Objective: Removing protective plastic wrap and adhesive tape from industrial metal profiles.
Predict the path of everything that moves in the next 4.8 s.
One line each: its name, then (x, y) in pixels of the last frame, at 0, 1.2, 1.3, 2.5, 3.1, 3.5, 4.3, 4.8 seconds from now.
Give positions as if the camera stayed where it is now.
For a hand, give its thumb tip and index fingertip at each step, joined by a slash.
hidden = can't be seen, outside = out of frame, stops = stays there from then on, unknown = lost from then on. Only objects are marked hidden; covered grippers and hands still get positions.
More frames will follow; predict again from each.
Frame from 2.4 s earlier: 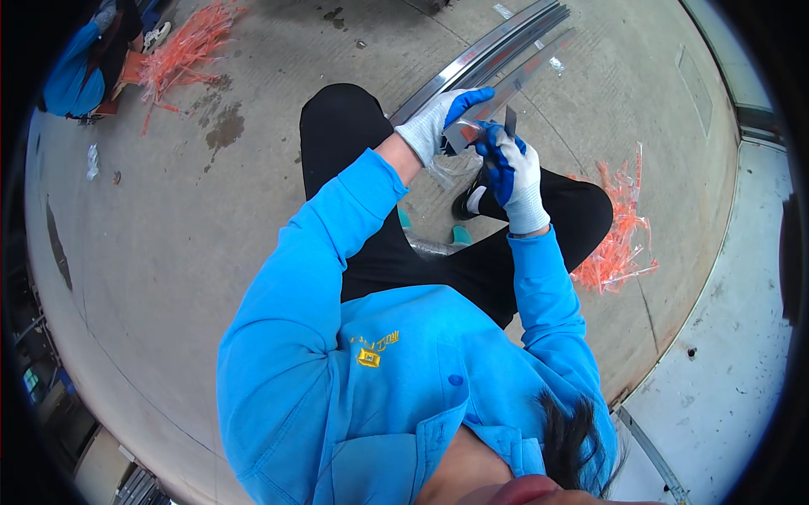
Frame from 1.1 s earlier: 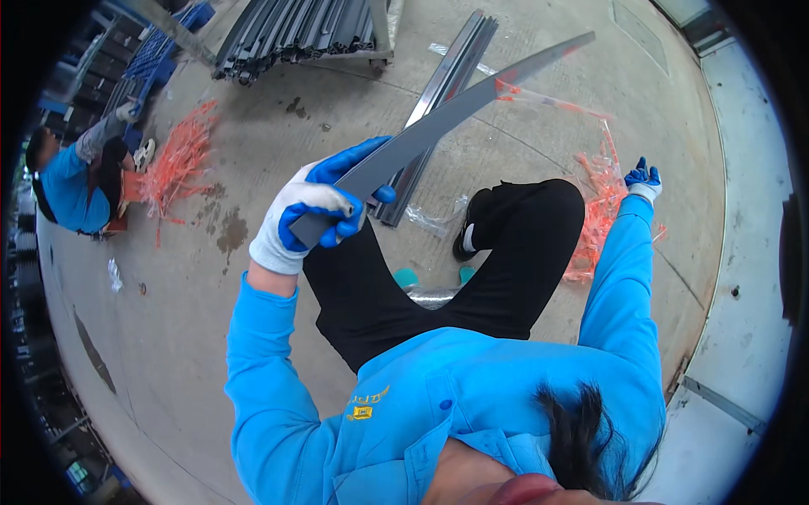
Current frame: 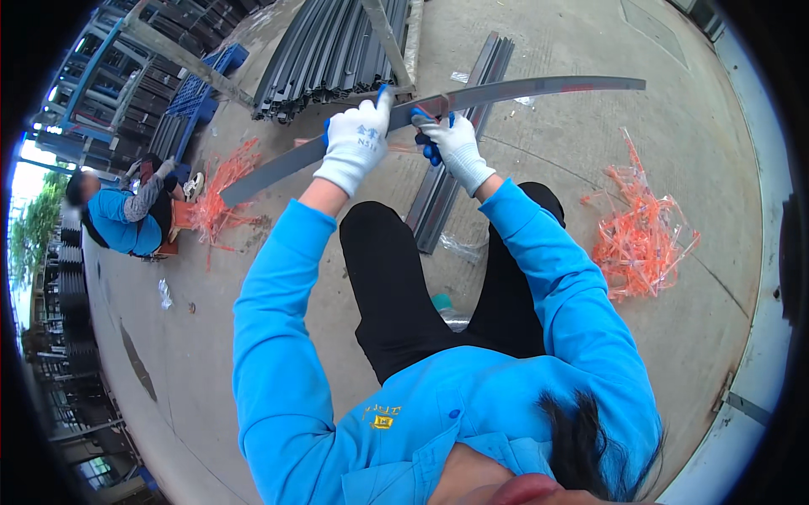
long grey metal profile: (423, 110) (440, 89) (456, 93) (488, 136) (309, 142) (447, 138) (514, 181) (503, 172)
small metal scraper blade: (421, 115) hidden hidden (665, 175) (733, 293) (690, 226) (699, 272) (648, 252)
clear orange-printed protective film strip: (436, 106) (611, 109) (629, 119) (651, 169) (712, 270) hidden hidden (635, 231)
left hand: (372, 137)/(378, 97) (260, 160)/(262, 146) (267, 156)/(270, 142) (278, 155)/(283, 139) (194, 231)/(193, 221) (290, 177)/(289, 171) (440, 161)/(438, 158) (386, 143)/(389, 137)
right hand: (421, 121)/(421, 123) (734, 258)/(731, 249) (723, 240)/(722, 230) (665, 179)/(662, 178) (723, 288)/(725, 285) (690, 230)/(685, 227) (694, 272)/(697, 268) (649, 253)/(645, 252)

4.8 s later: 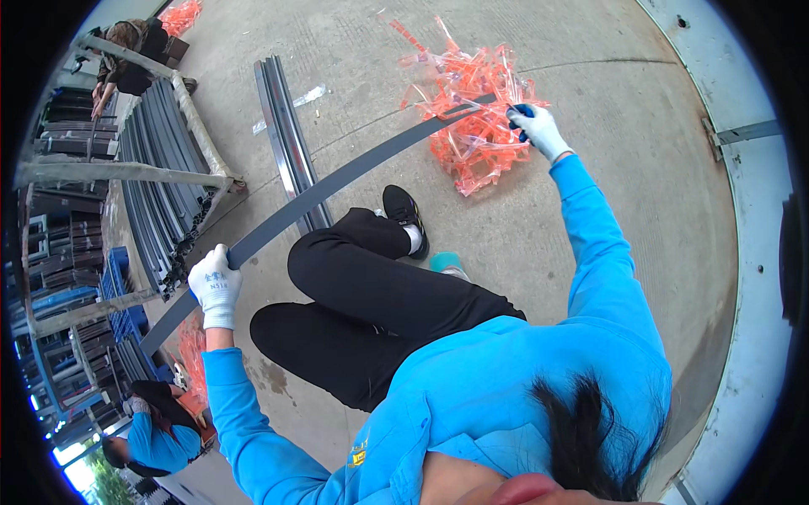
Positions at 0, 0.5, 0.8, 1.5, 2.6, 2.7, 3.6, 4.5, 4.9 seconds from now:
long grey metal profile: (322, 189) (326, 182) (313, 171) (316, 198) (281, 206) (265, 211) (215, 388) (161, 205) (190, 179)
small metal scraper blade: (516, 111) hidden hidden hidden (513, 75) (555, 98) (342, 63) (254, 200) (265, 191)
clear orange-printed protective film strip: (487, 106) (505, 123) (514, 131) (508, 143) (488, 58) (554, 67) hidden hidden hidden
left hand: (225, 267)/(223, 261) (229, 239)/(228, 229) (203, 228)/(201, 215) (153, 286)/(148, 270) (144, 338)/(133, 323) (149, 345)/(139, 333) (249, 481)/(242, 476) (179, 226)/(172, 232) (231, 212)/(213, 208)
right hand: (517, 112)/(515, 113) (538, 134)/(537, 138) (521, 140)/(524, 140) (522, 142)/(524, 146) (513, 84)/(510, 83) (559, 95)/(554, 97) (347, 74)/(341, 74) (259, 208)/(258, 200) (272, 196)/(268, 189)

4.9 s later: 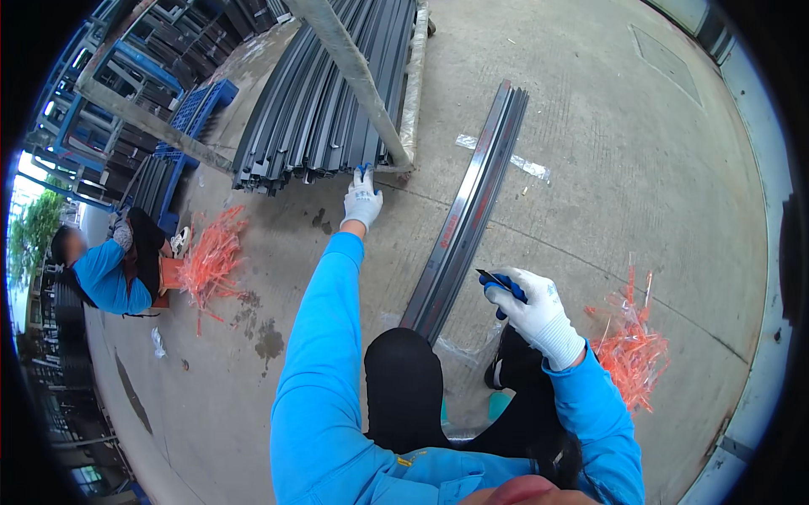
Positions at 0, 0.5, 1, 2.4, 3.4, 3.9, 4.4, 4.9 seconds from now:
long grey metal profile: hidden hidden (468, 232) (475, 246) (438, 309) (429, 309) stops
small metal scraper blade: (490, 278) (503, 275) (521, 278) (541, 245) (417, 388) (405, 385) stops
clear orange-printed protective film strip: hidden hidden (477, 214) (486, 229) (444, 302) (435, 301) stops
left hand: (382, 191)/(367, 167) (405, 189)/(394, 174) (442, 319)/(433, 311) (466, 255)/(468, 254) (402, 331)/(431, 328) (395, 329)/(426, 326) (394, 330)/(422, 327) (393, 330)/(419, 324)
right hand: (496, 294)/(493, 277) (508, 294)/(507, 277) (524, 296)/(525, 283) (540, 260)/(532, 259) (419, 405)/(423, 382) (412, 396)/(411, 380) stops

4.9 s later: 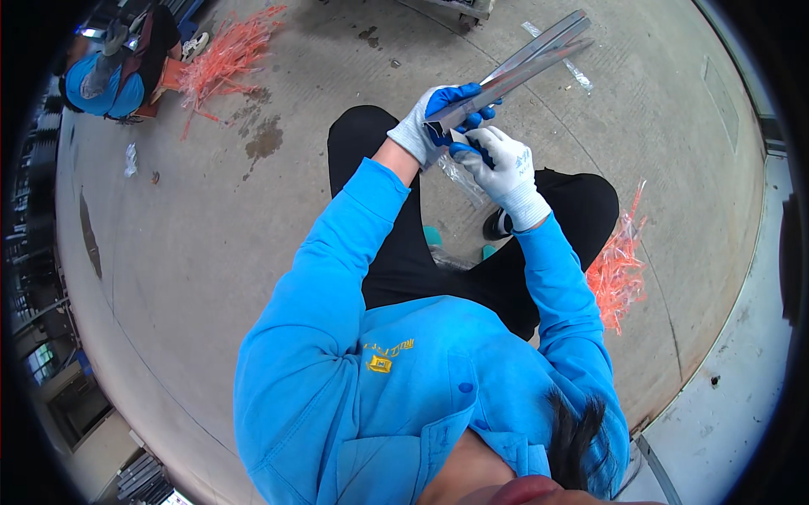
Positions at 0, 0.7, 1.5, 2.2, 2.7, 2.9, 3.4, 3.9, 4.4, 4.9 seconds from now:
long grey metal profile: (511, 80) (516, 85) (515, 85) (518, 85) (521, 92) (520, 89) (524, 96) (529, 92) (531, 97) (534, 114)
small metal scraper blade: (460, 139) (459, 135) (459, 135) (491, 134) (526, 133) (530, 133) (458, 156) (525, 126) (509, 125) (574, 116)
clear orange-printed protective film strip: (518, 76) (523, 82) (521, 81) (515, 87) (516, 97) (515, 96) (520, 103) (524, 97) (526, 102) (541, 120)
left hand: (469, 86)/(489, 97) (474, 92)/(493, 102) (474, 90)/(490, 98) (483, 93)/(494, 97) (490, 96)/(499, 108) (490, 97)/(501, 115) (504, 98)/(508, 108) (505, 96)/(512, 106) (504, 100)/(516, 112) (521, 131)/(524, 135)
right hand: (461, 155)/(467, 138) (459, 153)/(465, 139) (458, 150)/(462, 141) (476, 151)/(483, 133) (509, 135)/(512, 120) (516, 144)/(515, 124) (485, 164)/(480, 143) (499, 150)/(501, 137) (510, 138)/(521, 128) (566, 113)/(567, 112)

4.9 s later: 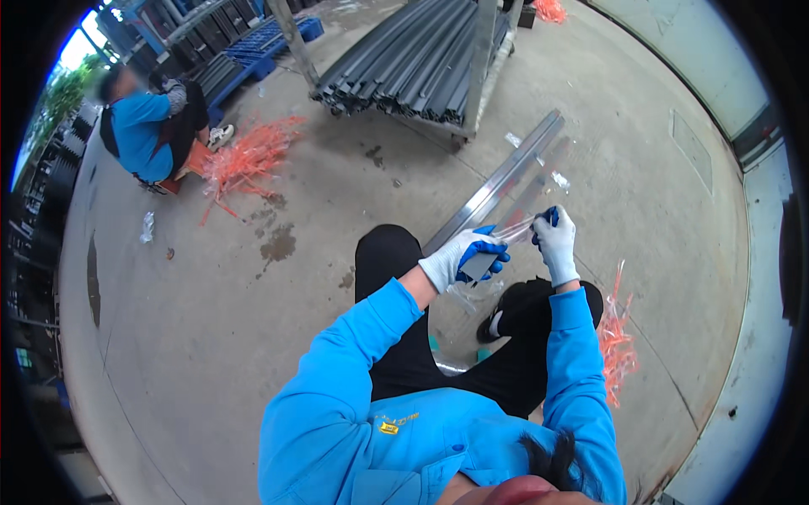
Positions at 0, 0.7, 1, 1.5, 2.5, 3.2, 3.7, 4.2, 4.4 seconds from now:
long grey metal profile: (509, 225) (532, 226) (504, 225) (478, 182) (469, 176) (484, 182) (442, 166) (436, 164) (428, 172)
small metal scraper blade: (546, 217) (654, 222) (529, 219) (502, 187) (534, 187) (637, 203) (516, 186) hidden hidden
clear orange-printed protective film strip: (518, 227) (568, 223) (559, 201) (554, 186) (509, 185) (567, 203) (533, 215) (511, 189) (515, 193)
left hand: (499, 241)/(503, 243) (471, 253)/(488, 247) (450, 237)/(465, 236) (416, 194)/(435, 192) (444, 179)/(440, 162) (463, 185)/(462, 167) (419, 148)/(418, 131) (412, 142)/(412, 134) (479, 245)/(472, 221)
right hand: (538, 217)/(540, 215) (631, 214)/(629, 207) (529, 233)/(526, 206) (497, 197)/(503, 186) (531, 196)/(533, 191) (631, 201)/(623, 196) (509, 190)/(511, 197) (508, 190)/(512, 188) (509, 188)/(509, 189)

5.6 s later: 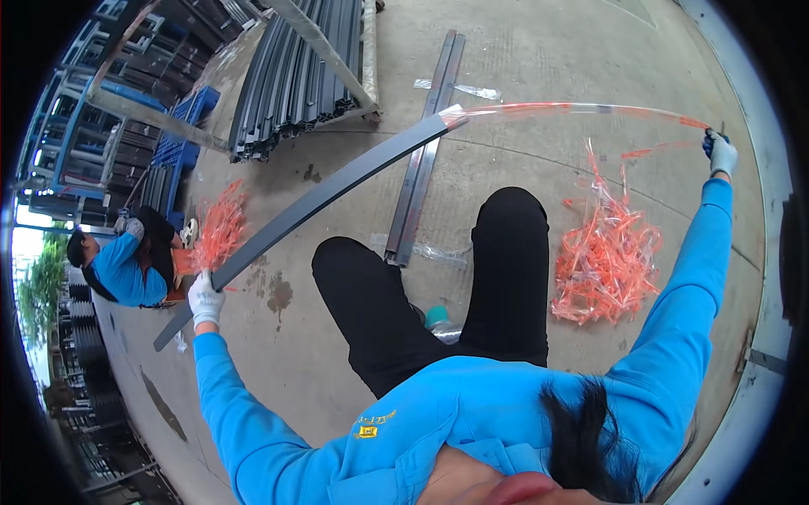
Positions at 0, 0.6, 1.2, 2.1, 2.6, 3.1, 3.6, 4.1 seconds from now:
long grey metal profile: (322, 196) (281, 183) (287, 236) (299, 196) (281, 196) (261, 199) (297, 95) (313, 94)
small metal scraper blade: (722, 130) (627, 274) (627, 315) (422, 276) (272, 244) (277, 208) (403, 150) (392, 156)
clear orange-printed protective film strip: (575, 109) (624, 244) hidden hidden hidden hidden hidden hidden
left hand: (213, 289)/(209, 271) (231, 298)/(226, 291) (267, 327)/(261, 320) (294, 313)/(283, 310) (294, 341)/(267, 323) (298, 348)/(287, 347) (307, 154)/(297, 155) (324, 147)/(298, 143)
right hand: (712, 128)/(709, 133) (620, 280)/(624, 272) (614, 318)/(633, 312) (502, 173)/(492, 152) (269, 256)/(266, 249) (277, 220)/(276, 220) (403, 160)/(401, 156) (395, 166)/(391, 158)

